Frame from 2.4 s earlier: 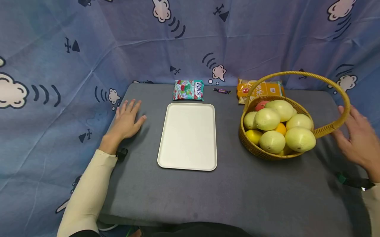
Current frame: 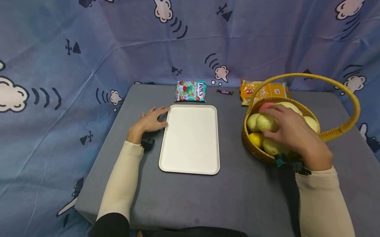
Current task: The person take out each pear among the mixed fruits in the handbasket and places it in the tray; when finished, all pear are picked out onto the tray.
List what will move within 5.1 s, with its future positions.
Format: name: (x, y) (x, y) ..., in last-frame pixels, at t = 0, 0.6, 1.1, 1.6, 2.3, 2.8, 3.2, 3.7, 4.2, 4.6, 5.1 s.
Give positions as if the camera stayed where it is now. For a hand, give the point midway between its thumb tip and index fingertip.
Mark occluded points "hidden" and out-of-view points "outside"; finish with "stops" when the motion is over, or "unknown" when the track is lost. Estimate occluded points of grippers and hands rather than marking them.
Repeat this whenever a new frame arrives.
pale green pear: (268, 122) (233, 109) (190, 101) (178, 108) stops
pale green pear: (305, 143) (305, 143) (305, 143) (305, 143) (305, 143) (305, 143) (305, 143) (305, 143) (303, 140) (302, 138) (267, 120)
right hand: (267, 123) (236, 108) (195, 98) (183, 103) (188, 108) (218, 136) (273, 144) (307, 147) (307, 140) (305, 136) (271, 121)

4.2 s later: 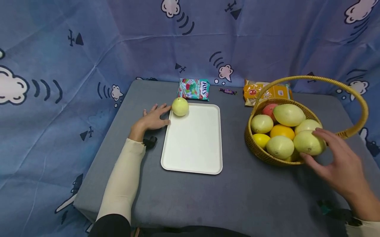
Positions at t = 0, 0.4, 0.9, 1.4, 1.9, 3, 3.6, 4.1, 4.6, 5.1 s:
pale green pear: (309, 143) (309, 142) (274, 122) (225, 109) (204, 105) (197, 107) stops
right hand: (313, 144) (312, 139) (278, 123) (230, 108) (209, 103) (205, 105) (229, 129) (272, 150) (286, 150) (284, 143)

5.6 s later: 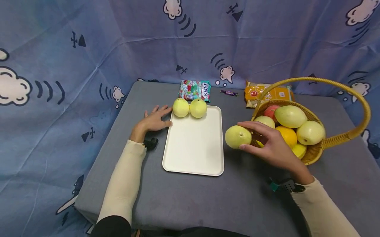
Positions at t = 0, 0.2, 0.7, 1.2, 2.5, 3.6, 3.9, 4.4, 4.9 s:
pale green pear: (238, 137) (219, 135) (189, 128) (179, 123) stops
pale green pear: (291, 117) (291, 117) (291, 117) (291, 117) (290, 115) (267, 115) (230, 117) (202, 126) (198, 123)
right hand: (245, 136) (226, 133) (196, 125) (186, 119) (282, 107) (267, 112) (234, 115) (207, 123) (205, 121)

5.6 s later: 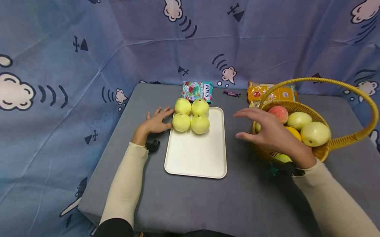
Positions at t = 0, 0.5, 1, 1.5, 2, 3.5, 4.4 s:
pale green pear: (315, 134) (315, 134) (313, 135) (305, 129) (241, 136) (177, 138) (177, 138)
right hand: (241, 127) (313, 126) (316, 130) (308, 126) (246, 135) (183, 138) (263, 116)

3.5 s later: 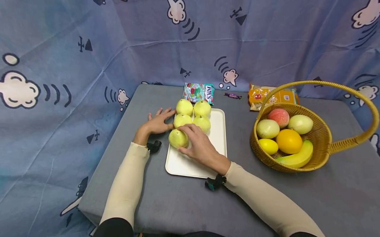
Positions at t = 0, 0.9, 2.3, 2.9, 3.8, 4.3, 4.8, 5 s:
pale green pear: (268, 129) (268, 129) (268, 128) (259, 126) (202, 143) stops
right hand: (185, 139) (265, 118) (268, 127) (262, 126) (207, 141) (204, 141) (224, 133) (254, 129)

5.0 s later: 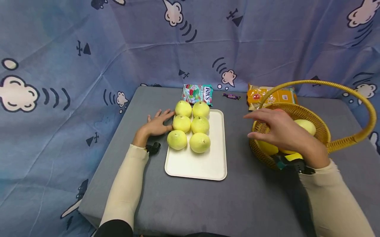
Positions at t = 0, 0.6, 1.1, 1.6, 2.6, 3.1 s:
pale green pear: (303, 128) (303, 128) (298, 128) (285, 130) (188, 165) (185, 161)
right hand: (251, 129) (304, 127) (300, 127) (289, 131) (195, 165) (192, 161)

